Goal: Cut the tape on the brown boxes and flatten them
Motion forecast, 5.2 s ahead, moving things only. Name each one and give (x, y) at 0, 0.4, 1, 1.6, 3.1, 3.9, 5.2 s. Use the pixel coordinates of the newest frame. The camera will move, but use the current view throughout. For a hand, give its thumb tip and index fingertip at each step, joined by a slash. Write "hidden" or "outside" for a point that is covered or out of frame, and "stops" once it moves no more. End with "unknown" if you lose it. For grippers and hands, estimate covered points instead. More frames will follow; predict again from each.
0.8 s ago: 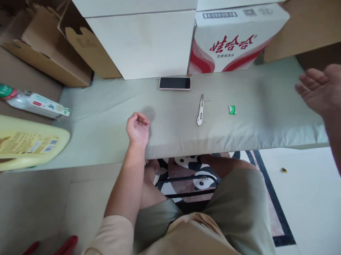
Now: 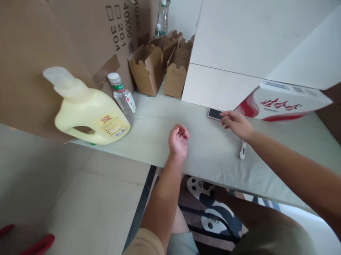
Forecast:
brown cardboard box: (177, 71) (176, 73) (178, 95) (229, 140) (231, 142) (225, 124) (225, 137)
left hand: (179, 128)/(183, 131) (173, 124)/(177, 128) (165, 126)/(166, 128) (213, 130)/(215, 127) (217, 132)/(213, 126) (205, 125)/(208, 127) (228, 137)/(227, 129)
right hand: (220, 120)/(220, 117) (174, 93)/(171, 85) (195, 97)/(198, 99) unknown

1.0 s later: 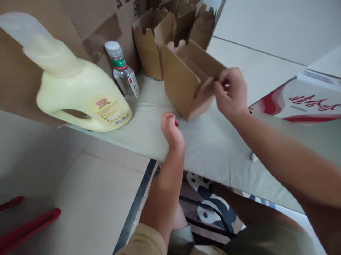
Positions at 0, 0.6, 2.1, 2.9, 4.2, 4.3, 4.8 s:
brown cardboard box: (191, 79) (246, 140) (248, 142) (241, 120) (241, 135) (242, 135) (244, 135)
white utility knife: (254, 157) (254, 157) (254, 157) (254, 157) (254, 157) (262, 142) (254, 142)
left hand: (173, 117)/(174, 119) (234, 128)/(235, 123) (237, 130)/(230, 121) (220, 119)/(221, 121) (251, 138)/(248, 127) (249, 137)/(249, 127) (250, 137)/(256, 129)

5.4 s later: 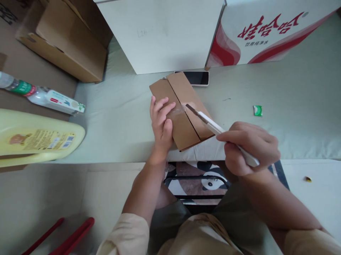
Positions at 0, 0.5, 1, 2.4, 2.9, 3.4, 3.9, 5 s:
brown cardboard box: (182, 111) (183, 111) (183, 112) (186, 113) (179, 111) (183, 98) (190, 97) (195, 125)
white utility knife: (220, 132) (207, 136) (203, 136) (241, 92) (225, 103) (232, 94) stops
left hand: (168, 119)/(176, 105) (169, 118)/(176, 104) (169, 119)/(177, 105) (170, 122)/(178, 106) (159, 119)/(166, 105) (133, 110)/(151, 103) (171, 123)/(163, 112) (157, 112)/(155, 116)
right hand: (225, 143)/(216, 145) (213, 150)/(208, 158) (207, 148)/(204, 157) (229, 117)/(226, 115) (214, 118)/(216, 111) (213, 124)/(206, 119) (208, 120)/(214, 113) (250, 108)/(233, 117)

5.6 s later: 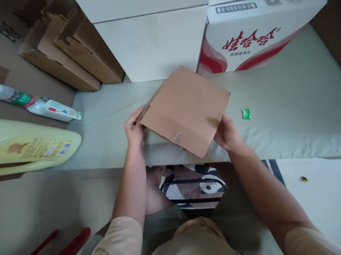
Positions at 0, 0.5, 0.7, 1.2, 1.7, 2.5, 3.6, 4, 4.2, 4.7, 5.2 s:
brown cardboard box: (185, 111) (192, 108) (189, 104) (254, 67) outside hidden hidden hidden hidden hidden hidden
brown cardboard box: (92, 48) (92, 48) (92, 48) (92, 48) (92, 48) (92, 48) (139, 101) (171, 126) (179, 123) (177, 119) (177, 123)
left hand: (145, 115)/(144, 109) (150, 121)/(146, 108) (143, 113)/(142, 111) (145, 117)/(149, 117) (158, 117)/(160, 118) (114, 123)/(122, 126) (80, 127)/(88, 126) (106, 124)/(120, 110) (116, 124)/(136, 117) (129, 113)/(146, 118) (144, 111)/(141, 104)

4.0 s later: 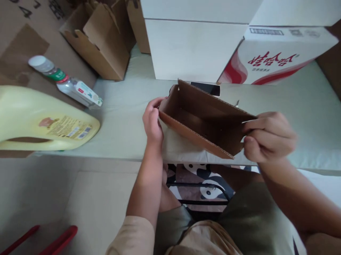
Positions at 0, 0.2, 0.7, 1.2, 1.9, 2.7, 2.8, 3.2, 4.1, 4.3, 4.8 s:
brown cardboard box: (205, 120) (211, 119) (205, 116) (204, 120) (204, 120) (190, 98) (179, 91) (203, 97) (198, 116) stops
white utility knife: (237, 103) (237, 103) (237, 103) (237, 103) (237, 103) (237, 103) (237, 103) (237, 103) (237, 103) (235, 111) (228, 112)
left hand: (155, 107)/(163, 98) (166, 108)/(178, 107) (177, 101)/(181, 109) (185, 103)/(177, 96) (183, 103)/(184, 101) (160, 98)/(166, 99) (164, 98)/(171, 100) (176, 101)/(183, 109) (192, 113)/(192, 101) (189, 113)/(192, 102) (188, 114)/(190, 103)
right hand: (244, 134)/(244, 143) (245, 126)/(240, 130) (232, 123)/(247, 103) (242, 131)/(230, 123) (234, 128)/(230, 126) (227, 131)/(214, 114) (225, 133)/(216, 111) (232, 132)/(232, 108) (232, 123)/(217, 117) (225, 125)/(228, 117) (236, 122)/(227, 118)

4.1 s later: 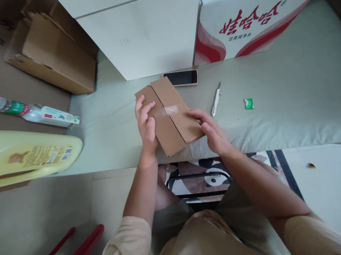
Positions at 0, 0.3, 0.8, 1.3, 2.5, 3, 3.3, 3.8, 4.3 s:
brown cardboard box: (170, 116) (171, 116) (169, 117) (176, 113) stops
white utility knife: (216, 101) (216, 98) (205, 103) hidden (195, 139) (189, 135) (189, 134) (197, 139) (232, 97)
left hand: (151, 120)/(154, 104) (150, 120)/(154, 105) (149, 121)/(153, 106) (159, 122)/(158, 105) (158, 121)/(158, 106) (159, 120)/(160, 105) (160, 120)/(160, 105) (161, 121)/(161, 106) (158, 123)/(159, 108)
right hand: (199, 121)/(187, 115) (207, 117)/(211, 106) (214, 113)/(206, 109) unknown

